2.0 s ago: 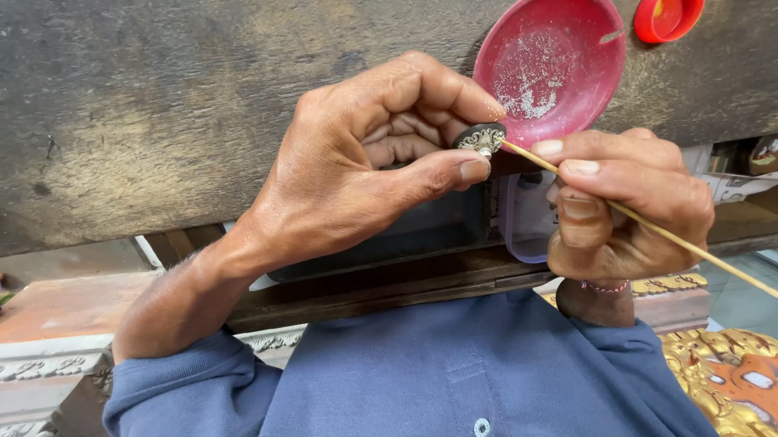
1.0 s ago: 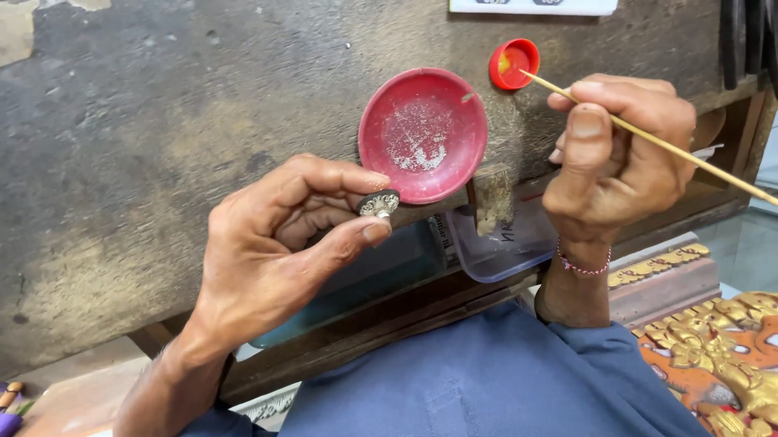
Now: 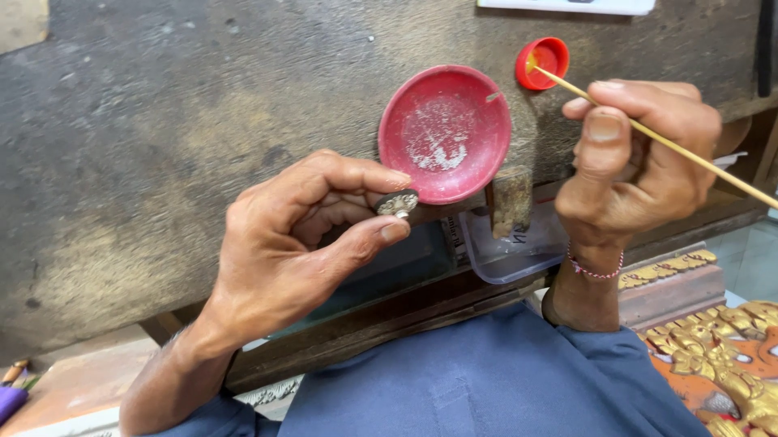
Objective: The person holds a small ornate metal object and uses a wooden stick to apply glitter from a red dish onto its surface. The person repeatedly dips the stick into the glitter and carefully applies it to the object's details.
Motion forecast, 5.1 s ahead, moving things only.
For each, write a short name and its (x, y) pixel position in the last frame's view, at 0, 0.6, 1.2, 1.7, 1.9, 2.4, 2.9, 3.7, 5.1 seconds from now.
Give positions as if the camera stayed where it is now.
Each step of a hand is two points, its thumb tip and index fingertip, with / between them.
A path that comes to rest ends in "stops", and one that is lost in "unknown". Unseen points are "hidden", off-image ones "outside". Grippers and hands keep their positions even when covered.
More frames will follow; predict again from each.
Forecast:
small ornate silver piece on a dark base: (397, 203) (387, 217) (383, 217) (382, 215) (382, 213) (382, 214) (382, 214) (383, 206) (379, 195)
thin wooden stick: (655, 137) (551, 235) (528, 249) (527, 253) (526, 253) (528, 252) (528, 251) (548, 210) (528, 194)
left hand: (399, 228)/(398, 184) (396, 240)/(396, 198) (392, 240)/(393, 198) (393, 236)/(394, 195) (393, 236)/(394, 195) (394, 234)/(392, 196) (393, 236)/(394, 194) (392, 226)/(392, 185) (384, 210)/(385, 172)
right hand: (611, 107)/(609, 100) (518, 222)/(526, 200) (492, 241)/(494, 217) (486, 246)/(490, 219) (484, 246)/(487, 218) (482, 242)/(482, 216) (480, 239)/(480, 214) (518, 201)/(525, 180) (483, 185)/(490, 162)

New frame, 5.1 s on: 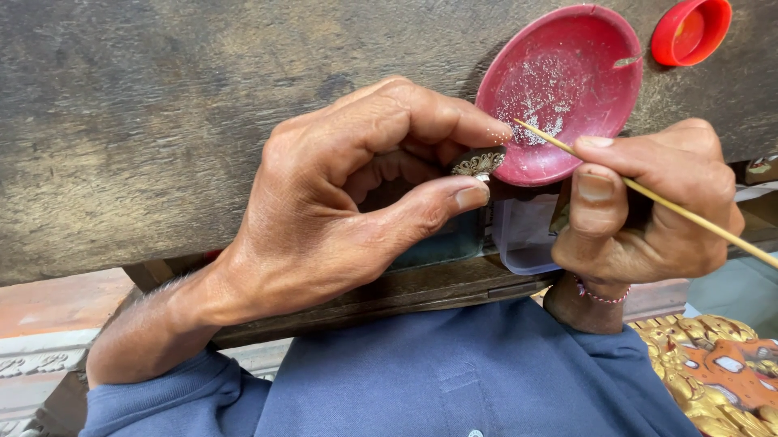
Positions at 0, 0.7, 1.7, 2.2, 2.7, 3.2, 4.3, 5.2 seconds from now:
small ornate silver piece on a dark base: (479, 163) (479, 165) (474, 191) (474, 191) (473, 189) stops
thin wooden stick: (646, 192) (650, 195) (648, 279) (647, 271) stops
left hand: (482, 184)/(496, 134) (484, 188)/(499, 135) (481, 219)/(496, 170) (482, 215)/(496, 170) (482, 215)/(494, 169) (484, 216)/(494, 166) (481, 214)/(498, 163) (482, 213)/(499, 162)
right hand: (596, 172)/(594, 144) (599, 172)/(593, 144) (596, 251)/(605, 225) (588, 243)/(592, 215) (586, 239)/(593, 212) (587, 237)/(592, 213) (589, 236)/(591, 210) (596, 239)/(601, 214)

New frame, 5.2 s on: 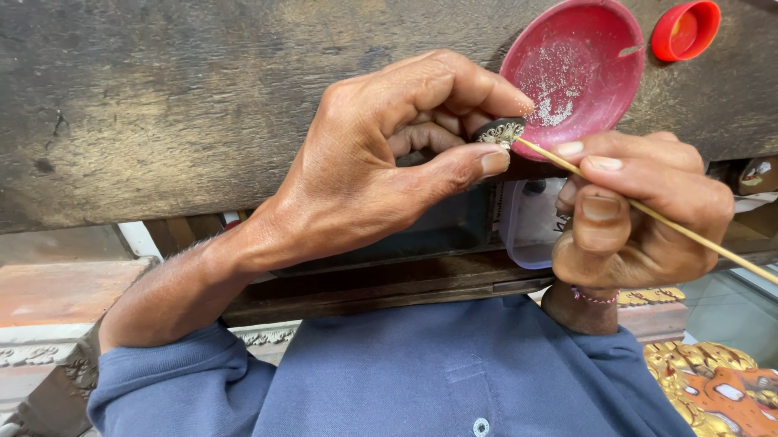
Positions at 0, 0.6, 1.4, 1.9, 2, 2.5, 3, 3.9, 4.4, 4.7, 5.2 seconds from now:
right hand: (604, 184)/(608, 168) (603, 186)/(609, 173) (593, 183)/(592, 165) (599, 179)/(601, 169) (601, 183)/(605, 167) (600, 182)/(602, 170) stops

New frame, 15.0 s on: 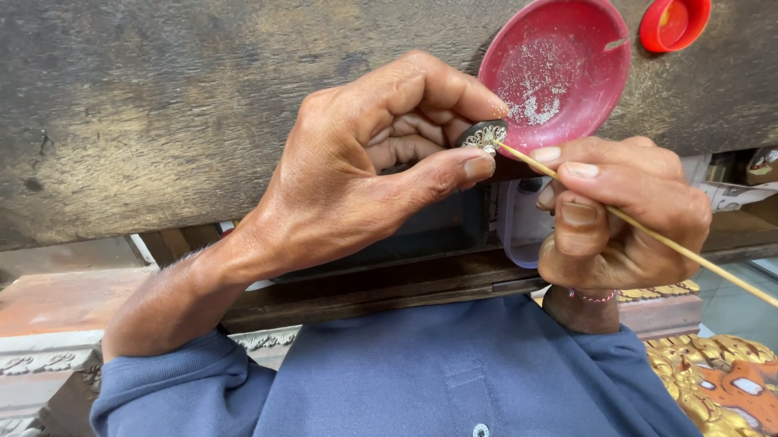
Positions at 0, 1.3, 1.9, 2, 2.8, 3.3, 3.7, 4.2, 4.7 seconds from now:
right hand: (583, 186)/(585, 176) (577, 186)/(581, 174) (583, 189)/(586, 177) (581, 189)/(582, 176) (592, 191)/(595, 178) (598, 198)/(599, 181) (597, 194)/(597, 179) (594, 189)/(592, 179) (595, 188)/(591, 173)

